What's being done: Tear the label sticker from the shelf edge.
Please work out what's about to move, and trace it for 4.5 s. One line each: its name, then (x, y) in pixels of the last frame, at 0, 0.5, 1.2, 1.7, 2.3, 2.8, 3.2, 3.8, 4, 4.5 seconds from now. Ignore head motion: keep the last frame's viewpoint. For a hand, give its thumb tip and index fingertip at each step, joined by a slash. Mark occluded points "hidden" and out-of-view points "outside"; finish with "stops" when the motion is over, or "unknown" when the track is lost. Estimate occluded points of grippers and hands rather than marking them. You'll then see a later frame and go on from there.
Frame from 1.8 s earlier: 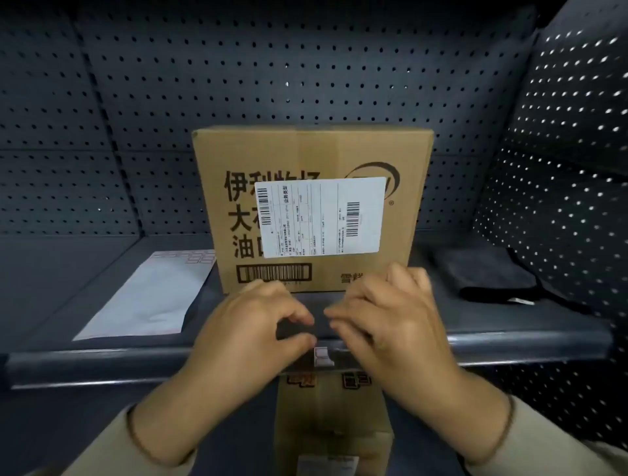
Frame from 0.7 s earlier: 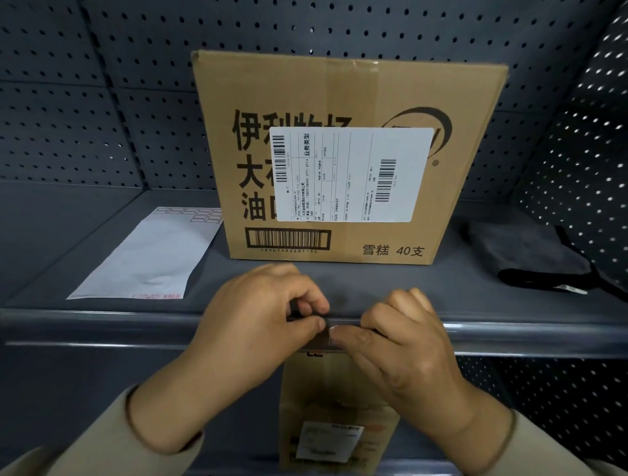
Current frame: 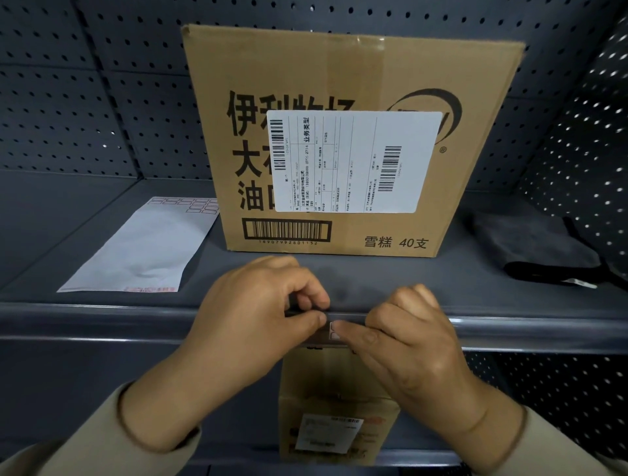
small white and red label sticker: (335, 331) (336, 331) (332, 330) (331, 329) (343, 332) (344, 332) (343, 333) (345, 334) stops
left hand: (326, 319)/(327, 299) (325, 319)/(326, 300) (325, 319)/(326, 303) (325, 319)/(327, 304) (335, 318)/(327, 318) (331, 311)/(325, 320) (328, 314)/(323, 319) (337, 314)/(327, 320) (334, 312)/(323, 318) (340, 316)/(331, 316)
right hand: (351, 318)/(343, 310) (353, 317)/(345, 307) (338, 315)/(344, 316) (339, 308)/(343, 314) (355, 313)/(347, 305) (358, 320)/(348, 309) stops

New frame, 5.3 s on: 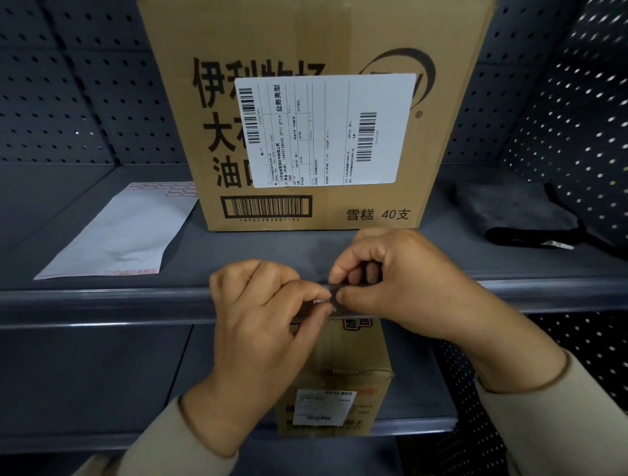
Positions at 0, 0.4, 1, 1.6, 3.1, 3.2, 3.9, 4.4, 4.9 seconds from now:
left hand: (326, 293)/(318, 290) (320, 291)/(311, 295) (310, 286)/(305, 292) (297, 286)/(292, 262) (309, 292)/(297, 275) (308, 291)/(297, 275) (306, 290)/(295, 276) (314, 289)/(296, 279) (313, 289)/(296, 277)
right hand: (336, 292)/(331, 285) (339, 291)/(331, 285) (342, 296)/(329, 287) (324, 292)/(330, 272) (315, 299)/(314, 306) (318, 301)/(313, 309) (324, 308)/(320, 313) (327, 306)/(323, 308) (327, 306)/(321, 313)

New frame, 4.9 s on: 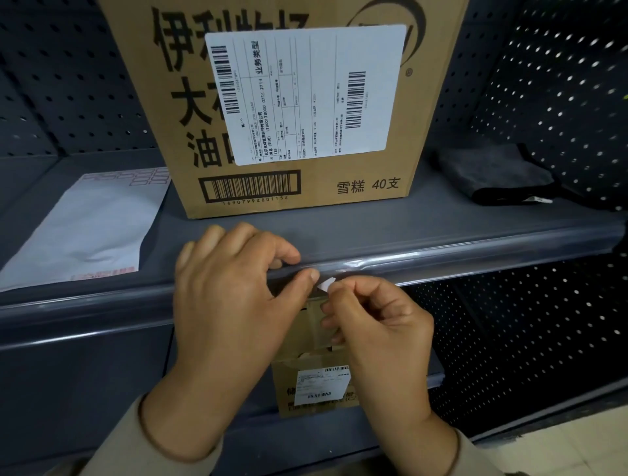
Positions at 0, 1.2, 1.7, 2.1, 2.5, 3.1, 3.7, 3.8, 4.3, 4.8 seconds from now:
small white and red label sticker: (327, 285) (327, 285) (330, 285) (331, 283) (332, 287) (332, 288) (337, 288) stops
left hand: (316, 268)/(295, 258) (308, 290)/(295, 258) (309, 289)/(296, 258) (322, 272)/(298, 262) (322, 272)/(298, 262) (314, 288)/(299, 260) (313, 287)/(297, 261) (313, 287)/(297, 261) (327, 275)/(298, 263) (325, 275)/(295, 263)
right hand: (330, 284)/(326, 292) (320, 291)/(322, 292) (326, 295)/(324, 299) (329, 285)/(332, 286) (335, 292)/(336, 293) (326, 291)/(330, 294) (334, 291)/(338, 297) (334, 292)/(339, 296) (341, 288)/(343, 297) (339, 289)/(346, 299)

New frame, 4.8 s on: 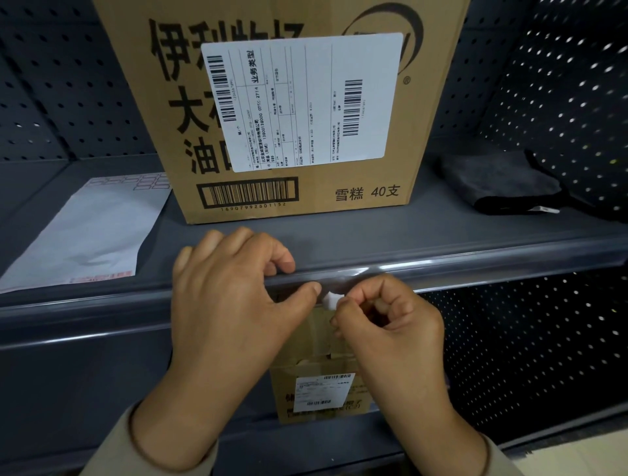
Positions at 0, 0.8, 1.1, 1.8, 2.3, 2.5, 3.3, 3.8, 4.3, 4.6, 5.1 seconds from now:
small white and red label sticker: (334, 300) (339, 296) (340, 298) (341, 305) (340, 307) (346, 312) (340, 253) (280, 241) (222, 261) (209, 284) (255, 286)
left hand: (319, 284)/(289, 270) (318, 294)/(289, 271) (318, 293)/(289, 271) (325, 285)/(290, 272) (329, 286)/(290, 273) (329, 283)/(290, 270) (338, 265)/(336, 250) (268, 242)/(271, 240) (235, 263)/(201, 222) (218, 288)/(187, 260) (272, 313)/(268, 302)
right hand: (333, 298)/(340, 308) (334, 308)/(336, 308) (333, 310)/(336, 314) (347, 309)/(348, 315) (342, 305)/(345, 314) (351, 308)/(353, 318) (350, 262)/(338, 256) (313, 250)/(291, 254) (210, 291)/(222, 279) (211, 312)/(211, 306) (259, 300)/(250, 300)

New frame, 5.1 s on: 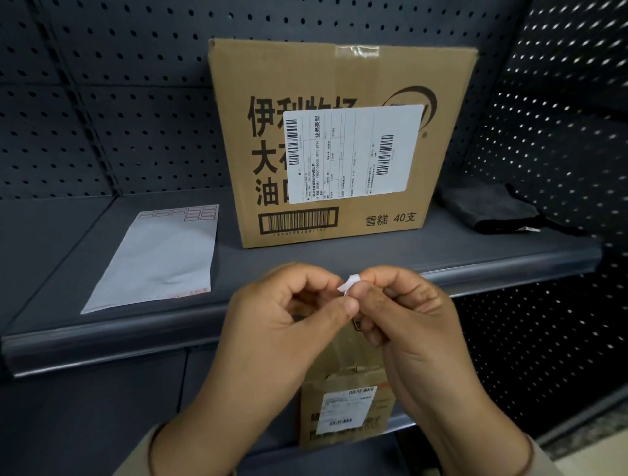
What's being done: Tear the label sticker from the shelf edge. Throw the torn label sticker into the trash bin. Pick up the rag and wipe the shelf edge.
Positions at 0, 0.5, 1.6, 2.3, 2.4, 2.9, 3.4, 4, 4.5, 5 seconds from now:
small white and red label sticker: (349, 285) (472, 314) outside hidden hidden hidden hidden hidden hidden hidden
gray rag with black trim: (490, 207) (490, 207) (490, 207) (490, 207) (490, 207) (490, 207) (490, 207) (479, 200) (544, 170) (365, 247)
left hand: (362, 305)/(358, 297) (472, 322)/(481, 336) outside outside outside (623, 409)/(614, 437) outside (467, 164)/(452, 181) (523, 115)/(528, 132) (368, 291)/(345, 245)
right hand: (355, 294)/(350, 294) (467, 320)/(493, 322) outside outside outside (623, 425)/(619, 432) outside (491, 201)/(500, 186) (541, 134)/(527, 130) (405, 235)/(353, 224)

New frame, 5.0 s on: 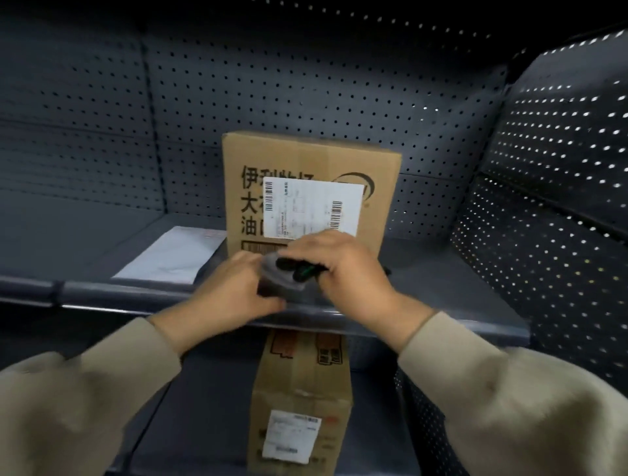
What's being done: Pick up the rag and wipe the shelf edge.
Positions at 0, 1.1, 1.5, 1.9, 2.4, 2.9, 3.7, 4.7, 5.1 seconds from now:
gray rag with black trim: (289, 273) (264, 311) (311, 312) (369, 316) (300, 301) (276, 307) (354, 316) (264, 306) (305, 310)
left hand: (289, 307)/(289, 273) (256, 313)/(258, 288) (244, 312)/(259, 285) (244, 312)/(259, 284) (246, 319)/(258, 292) (251, 315)/(259, 290) (243, 315)/(259, 286) (245, 313)/(253, 295) (243, 315)/(259, 287)
right hand: (322, 271)/(281, 254) (267, 317)/(281, 287) (310, 309)/(314, 288) (361, 320)/(368, 303) (294, 298)/(297, 278) (262, 314)/(282, 285) (338, 326)/(358, 302) (254, 314)/(273, 286) (292, 316)/(309, 290)

